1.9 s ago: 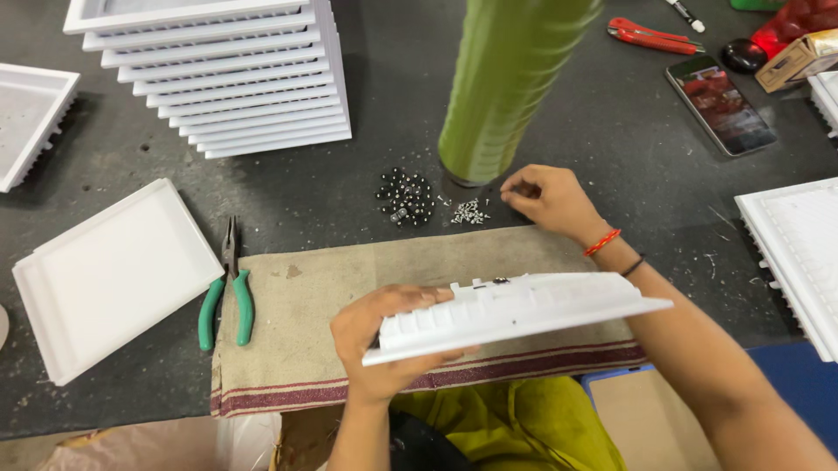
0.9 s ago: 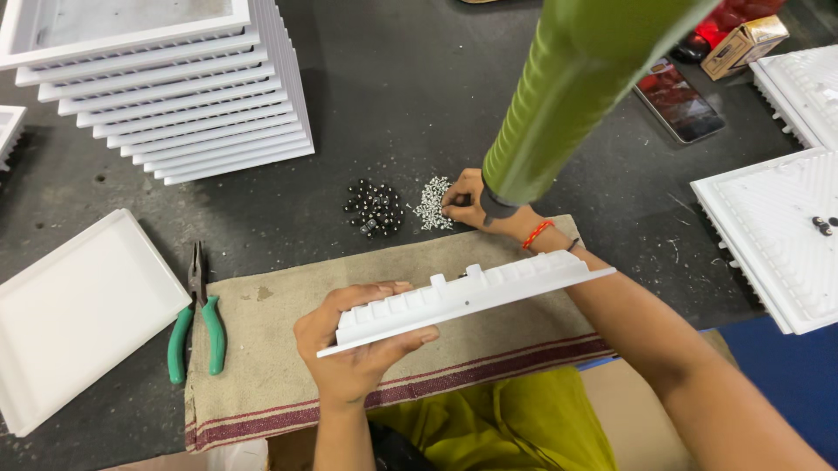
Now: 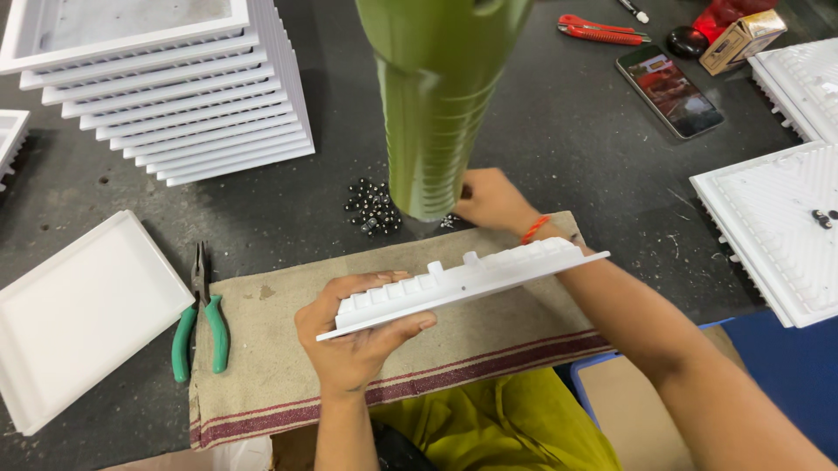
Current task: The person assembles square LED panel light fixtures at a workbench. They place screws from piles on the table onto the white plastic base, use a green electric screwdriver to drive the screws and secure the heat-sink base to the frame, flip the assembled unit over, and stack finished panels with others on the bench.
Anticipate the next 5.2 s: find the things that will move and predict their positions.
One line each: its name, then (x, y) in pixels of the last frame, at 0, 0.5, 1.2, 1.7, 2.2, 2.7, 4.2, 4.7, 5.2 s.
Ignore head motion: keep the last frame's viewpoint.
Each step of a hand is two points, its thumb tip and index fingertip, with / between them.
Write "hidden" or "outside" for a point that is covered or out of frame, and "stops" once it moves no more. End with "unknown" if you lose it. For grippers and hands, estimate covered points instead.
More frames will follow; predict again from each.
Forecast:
white square LED panel with cover: (461, 287) (493, 328) (484, 328) (485, 318) (497, 304) (497, 299) (490, 296) (475, 276) (499, 326)
green electric screwdriver: (439, 92) (439, 92) (439, 92) (439, 92) (439, 92) (721, 152) (704, 138) (710, 67) (479, 75)
small silver screw: hidden (515, 302) hidden hidden (510, 310) (509, 303) (513, 296) (486, 276) hidden
left hand: (428, 316)/(385, 283) (437, 370)/(412, 326) (453, 366)/(425, 321) (456, 343)/(421, 309) (458, 333)/(420, 299) (464, 330)/(422, 294) (462, 321)/(423, 287) (441, 305)/(402, 270) (407, 304)/(399, 277)
right hand: (440, 199)/(443, 188) (547, 302)/(534, 290) (555, 357)/(524, 340) (556, 338)/(528, 318) (535, 166)/(546, 99) (723, 83)/(663, 84) (598, 190)/(620, 92) (792, 127)/(734, 45) (583, 344)/(584, 317)

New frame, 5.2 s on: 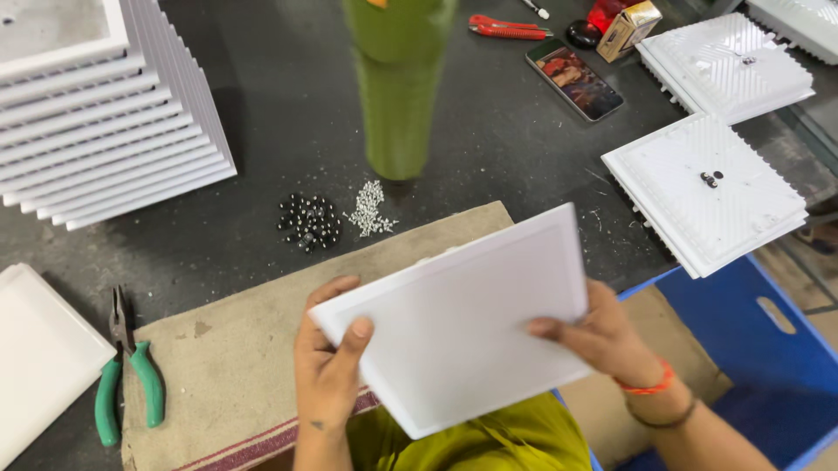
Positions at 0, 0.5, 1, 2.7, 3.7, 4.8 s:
white square LED panel with cover: (456, 321) (802, 32) (773, 41) hidden (783, 40) hidden
green electric screwdriver: (398, 79) (398, 79) (398, 79) (398, 79) (481, 86) (550, 144)
white square ribbed panel housing: (52, 33) (52, 33) (52, 33) hidden hidden (394, 313)
left hand: (361, 315)/(351, 289) (361, 316)/(353, 303) (355, 324)/(347, 316) unknown
right hand: (537, 324)/(535, 298) outside/(820, 15) outside (489, 249)/(486, 242) (441, 221)/(497, 57) (533, 76)/(508, 72)

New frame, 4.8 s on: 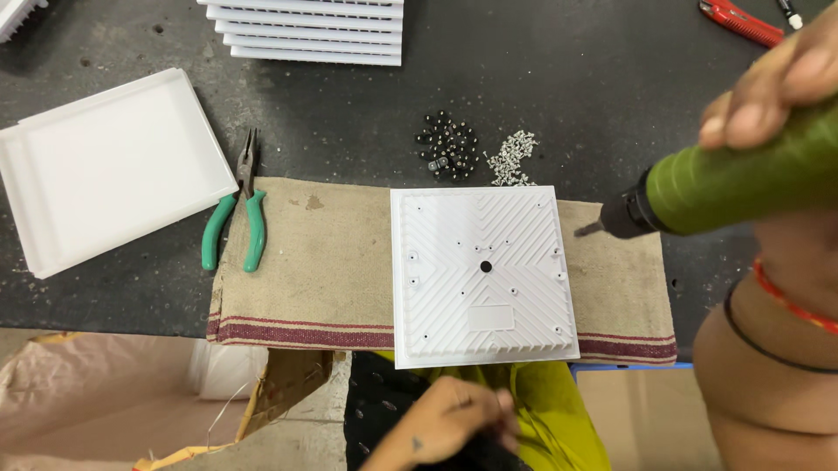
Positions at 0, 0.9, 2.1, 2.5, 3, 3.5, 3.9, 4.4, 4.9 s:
green electric screwdriver: (746, 177) (679, 200) (686, 181) (701, 171) (715, 189) (711, 184) (693, 180) stops
small black cable clamp with screws: hidden hidden hidden (413, 159) (486, 239) (490, 244) stops
left hand: (496, 393)/(500, 417) (436, 178)/(430, 175) (428, 159)/(426, 145) (418, 162)/(419, 149) (477, 247)/(481, 235) (477, 262)/(485, 247) stops
right hand: outside/(803, 69) (595, 197)/(630, 158) (547, 192)/(587, 170) (572, 188)/(615, 158) (596, 199)/(645, 161) (586, 196)/(638, 161) (564, 193)/(614, 158) (562, 186)/(609, 159) (563, 184)/(612, 154)

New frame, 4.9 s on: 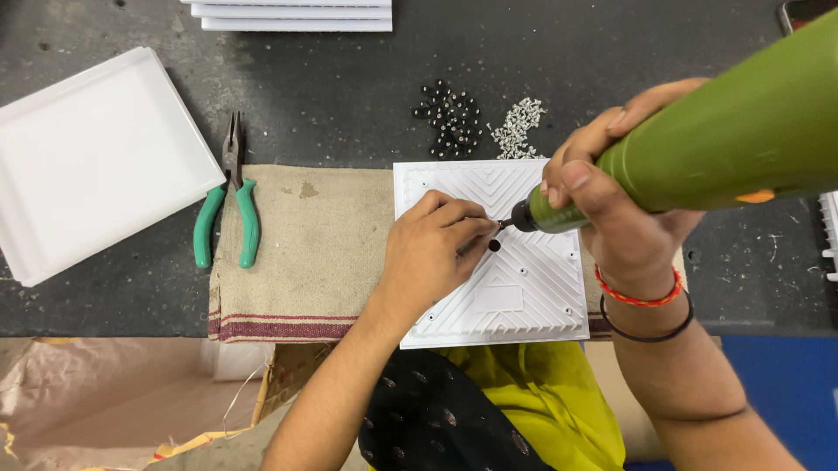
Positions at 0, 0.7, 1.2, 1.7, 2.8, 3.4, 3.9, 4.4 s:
green electric screwdriver: (707, 141) (711, 134) (704, 144) (687, 132) (698, 134) (706, 142) (716, 144) (697, 131)
left hand: (487, 238)/(491, 225) (488, 235)/(487, 216) (471, 233)/(481, 211) (456, 230)/(472, 212) (463, 227)/(473, 219) stops
right hand: (574, 160)/(629, 125) (590, 149)/(646, 108) (583, 158)/(641, 120) (565, 154)/(615, 114) (610, 141)/(660, 104) (628, 142)/(673, 108) (638, 138)/(685, 103) (599, 141)/(646, 106)

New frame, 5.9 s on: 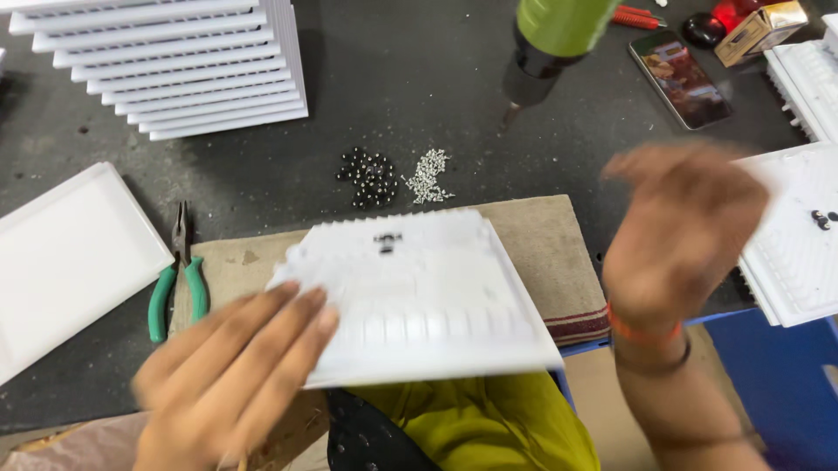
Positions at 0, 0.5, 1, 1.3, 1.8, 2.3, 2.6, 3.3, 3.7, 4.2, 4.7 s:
white square ribbed panel housing: (409, 298) (425, 360) (432, 301) (441, 286) (444, 282) (444, 282) (485, 272) (430, 292) (434, 292) (423, 295) (417, 295)
white square diffuser cover: (65, 264) (65, 264) (65, 264) (65, 264) (81, 264) (208, 303) (375, 306) (415, 289) stops
left hand: (302, 328)/(315, 302) (335, 340)/(315, 302) (363, 284)/(338, 243) (346, 256)/(324, 218) (185, 286)/(170, 269) (224, 378)/(186, 422) (332, 370)/(324, 363) (391, 368)/(348, 336) (407, 325)/(373, 283) (421, 300)/(391, 250) (416, 301)/(387, 251)
right hand: (713, 322)/(757, 186) (501, 344)/(486, 332) (501, 301)/(507, 282) (512, 263)/(523, 258) (519, 254)/(528, 249) (521, 253)/(528, 248) (528, 271)/(534, 256) (494, 315)/(496, 285) (492, 287)/(496, 256) (472, 280)/(470, 251) (468, 281)/(466, 252)

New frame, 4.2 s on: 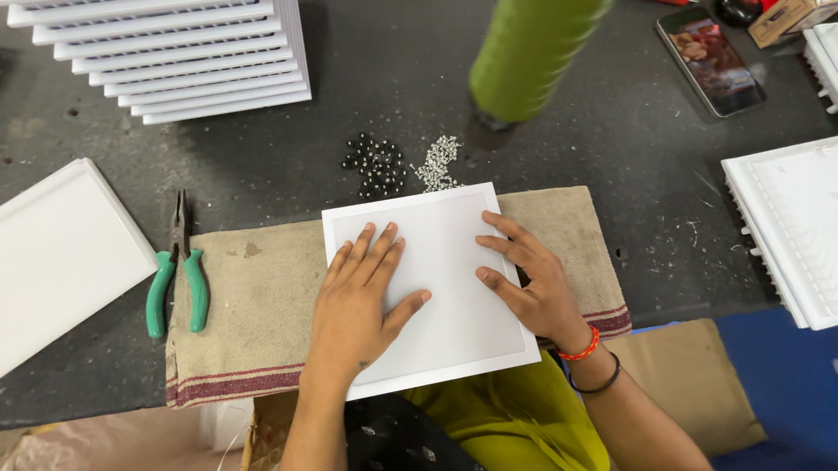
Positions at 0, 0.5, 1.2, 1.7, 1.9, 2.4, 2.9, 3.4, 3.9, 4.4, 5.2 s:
white square ribbed panel housing: (429, 288) (424, 287) (424, 292) (425, 287) (425, 287) (425, 286) (392, 317) (457, 281) (431, 249) (439, 244) (480, 306)
white square diffuser cover: (429, 288) (427, 287) (428, 290) (428, 288) (428, 289) (428, 287) (394, 323) (477, 324) (445, 270) (448, 264) hidden
left hand: (428, 294)/(398, 242) (423, 294)/(394, 243) (421, 298)/(393, 245) (408, 283)/(384, 235) (407, 283)/(384, 236) (395, 279)/(357, 234) (346, 320)/(304, 304) (385, 346)/(371, 306) (389, 279)/(349, 243) (400, 271)/(356, 238) (414, 348)/(391, 300)
right hand: (480, 274)/(479, 244) (476, 275)/(475, 245) (475, 275)/(475, 248) (476, 274)/(476, 244) (476, 273)/(476, 246) (485, 264)/(489, 236) (485, 336)/(495, 314) (485, 303)/(487, 256) (501, 179)/(491, 168) (465, 192)/(465, 183) (481, 190)/(480, 184)

